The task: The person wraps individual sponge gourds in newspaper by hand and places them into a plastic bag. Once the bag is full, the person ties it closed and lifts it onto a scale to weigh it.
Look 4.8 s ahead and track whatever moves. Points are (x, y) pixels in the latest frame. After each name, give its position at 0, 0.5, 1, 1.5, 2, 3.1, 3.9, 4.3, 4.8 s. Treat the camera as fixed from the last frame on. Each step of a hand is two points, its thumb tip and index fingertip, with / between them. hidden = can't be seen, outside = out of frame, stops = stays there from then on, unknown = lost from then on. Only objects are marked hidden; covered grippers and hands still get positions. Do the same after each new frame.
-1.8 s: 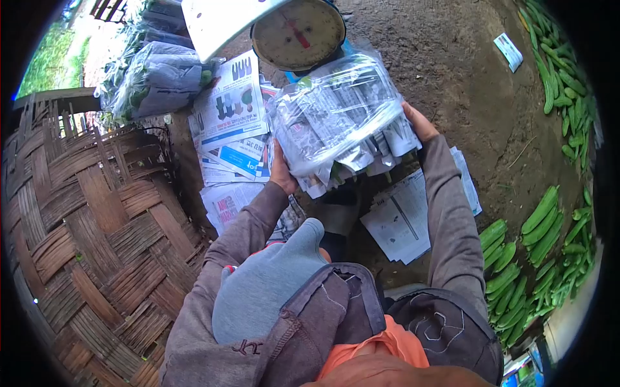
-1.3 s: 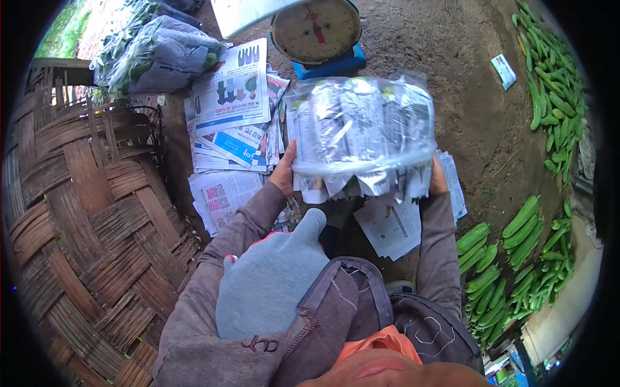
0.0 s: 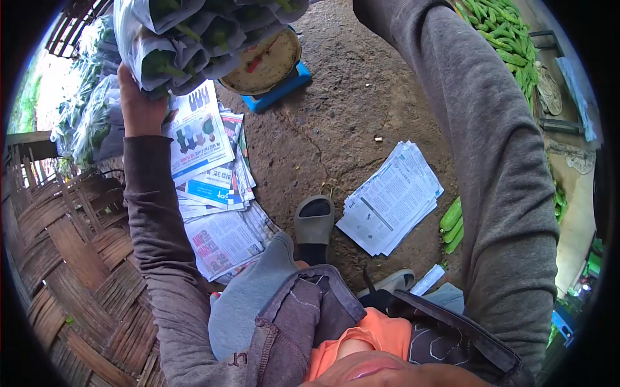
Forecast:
clear plastic bag of wrapped gourds: hidden (213, 17) (213, 17) (212, 8) (319, 49) (376, 128) (371, 143) stops
green sponge gourd: hidden hidden hidden hidden hidden (494, 249) (495, 259) (388, 217) (382, 215)

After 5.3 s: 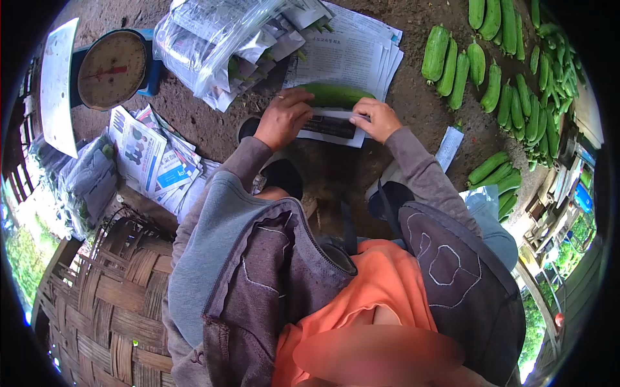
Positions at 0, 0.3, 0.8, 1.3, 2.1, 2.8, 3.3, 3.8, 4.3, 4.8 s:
clear plastic bag of wrapped gourds: (235, 48) (235, 48) (235, 48) (235, 48) (220, 31) (180, 64) (181, 67) (193, 73) (190, 78) (191, 79)
green sponge gourd: (334, 96) (331, 95) (326, 94) (307, 122) (274, 128) (235, 115) (229, 129) (215, 143) (210, 147) (209, 145)
newspaper sheet with red and yellow headline: (335, 73) (338, 92) (325, 91) (309, 120) (290, 126) (254, 109) (245, 126) (224, 142) (222, 150) (216, 149)
left hand: (311, 112)/(310, 107) (313, 87)/(311, 83) (306, 109)/(308, 109) (298, 105)/(301, 100) (196, 91)/(191, 87) (170, 119)/(163, 115) (174, 132)/(164, 132) (176, 149)/(167, 147) (174, 156)/(166, 156) (175, 157)/(166, 155)
right hand: (352, 120)/(356, 117) (339, 120)/(336, 110) (326, 101)/(322, 82) (309, 138)/(318, 104) (278, 157)/(270, 121) (251, 147)/(230, 105) (224, 159)/(221, 110) (217, 172)/(228, 135) (216, 150)/(209, 166) (214, 183)/(221, 168)

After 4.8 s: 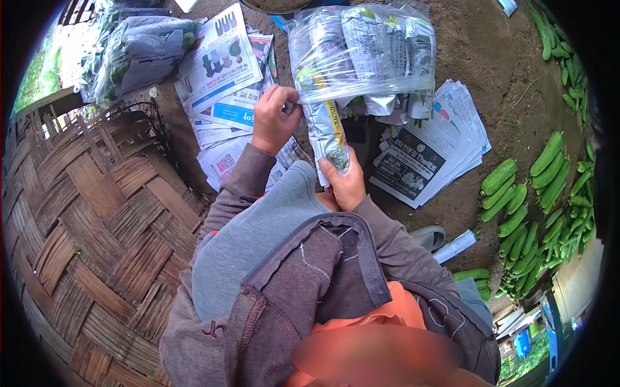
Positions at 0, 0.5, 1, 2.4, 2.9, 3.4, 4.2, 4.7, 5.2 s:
clear plastic bag of wrapped gourds: (362, 60) (360, 59) (355, 61) (355, 65) (350, 61) (354, 58) (373, 59) (359, 68) (353, 70)
green sponge gourd: (322, 121) (312, 106) (315, 110) (307, 104) (303, 92) hidden hidden hidden hidden
newspaper sheet with red and yellow headline: (325, 130) (321, 109) (318, 114) (331, 101) (321, 87) (334, 77) (388, 72) (339, 103) (327, 104)
left hand: (296, 106)/(293, 98) (292, 104)/(291, 99) (294, 112)/(292, 106) (296, 120)/(294, 115) (291, 119)/(289, 114) (284, 105)/(278, 98) (315, 116)/(315, 107) (310, 145)/(307, 137) (303, 148)/(300, 141)
right hand: (322, 161)/(327, 151) (339, 134)/(308, 147) (327, 143)/(319, 144) (323, 152)/(344, 128) (317, 133)/(314, 130) (308, 121)/(300, 137) (356, 127)/(331, 132) (335, 153)/(334, 150) (335, 147)/(323, 157)

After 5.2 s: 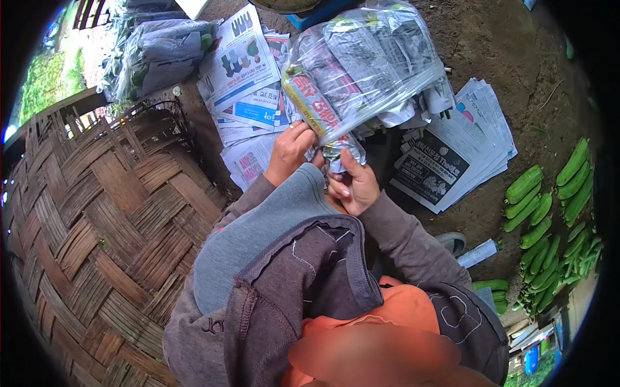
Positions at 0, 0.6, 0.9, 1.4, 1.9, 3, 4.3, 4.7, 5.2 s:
clear plastic bag of wrapped gourds: (366, 70) (361, 73) (359, 75) (351, 74) (359, 76) stops
newspaper sheet with red and yellow headline: (320, 114) (317, 115) (305, 108) (312, 127) (304, 112) stops
green sponge gourd: hidden hidden hidden (550, 256) (539, 249) (543, 266) (462, 173) hidden hidden
newspaper sheet with black advert: (441, 163) (441, 163) (441, 163) (441, 163) (441, 163) (442, 156) (455, 153) (452, 160) (445, 159)
left hand: (316, 151)/(312, 144) (317, 152)/(310, 144) (312, 150)/(310, 140) (299, 148)/(299, 136) (395, 192)/(416, 184) (403, 181)/(430, 167) (431, 170)/(437, 165) (442, 149)/(442, 135) (458, 163)/(457, 163)
right hand: (348, 151)/(336, 160) (342, 164)/(341, 155) (328, 157)/(334, 143) (354, 168)/(357, 150) (533, 252)/(533, 256) (549, 281)/(550, 278) (456, 192)/(458, 189) (442, 180)/(452, 170) (444, 168)/(454, 154)

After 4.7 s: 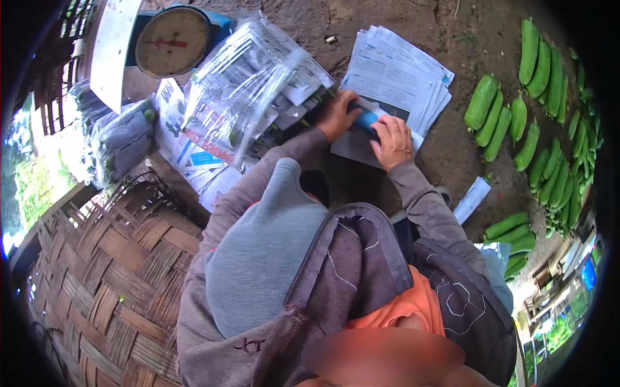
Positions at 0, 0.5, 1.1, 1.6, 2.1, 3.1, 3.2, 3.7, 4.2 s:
clear plastic bag of wrapped gourds: (254, 95) (254, 95) (254, 95) (241, 82) (249, 80) (241, 79) (239, 80) stops
newspaper sheet with black advert: (380, 118) (367, 121) (330, 85) (342, 114) (306, 117) (297, 95) (294, 92) (272, 80) (257, 61)
left hand: (360, 113)/(354, 101) (368, 117)/(374, 119) (332, 84)/(340, 81) (264, 97)/(256, 91) (254, 89)/(254, 87) (253, 102)/(249, 94) (258, 102)/(255, 94) (254, 107)/(251, 99) (258, 95)/(253, 90)
right hand: (374, 142)/(374, 128) (365, 130)/(372, 112) (344, 131)/(351, 98) (367, 137)/(338, 117) (328, 144)/(321, 114) (302, 135)/(317, 100) (301, 131)/(313, 100) (285, 112)/(288, 90) (276, 90)/(280, 73)

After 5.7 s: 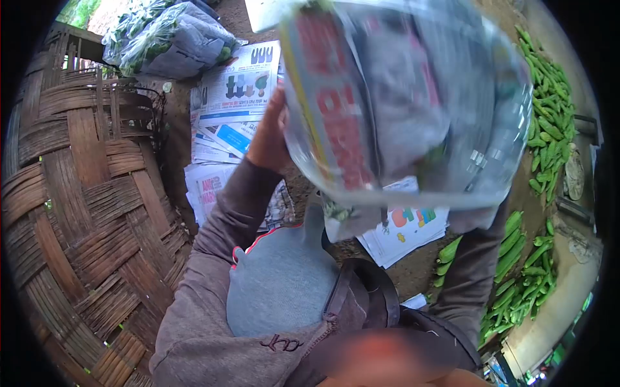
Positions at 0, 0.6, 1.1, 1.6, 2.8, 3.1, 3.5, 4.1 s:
clear plastic bag of wrapped gourds: (402, 111) (332, 4) outside outside stops
left hand: (260, 87)/(314, 77) outside unknown
right hand: (478, 140)/(456, 134) outside unknown

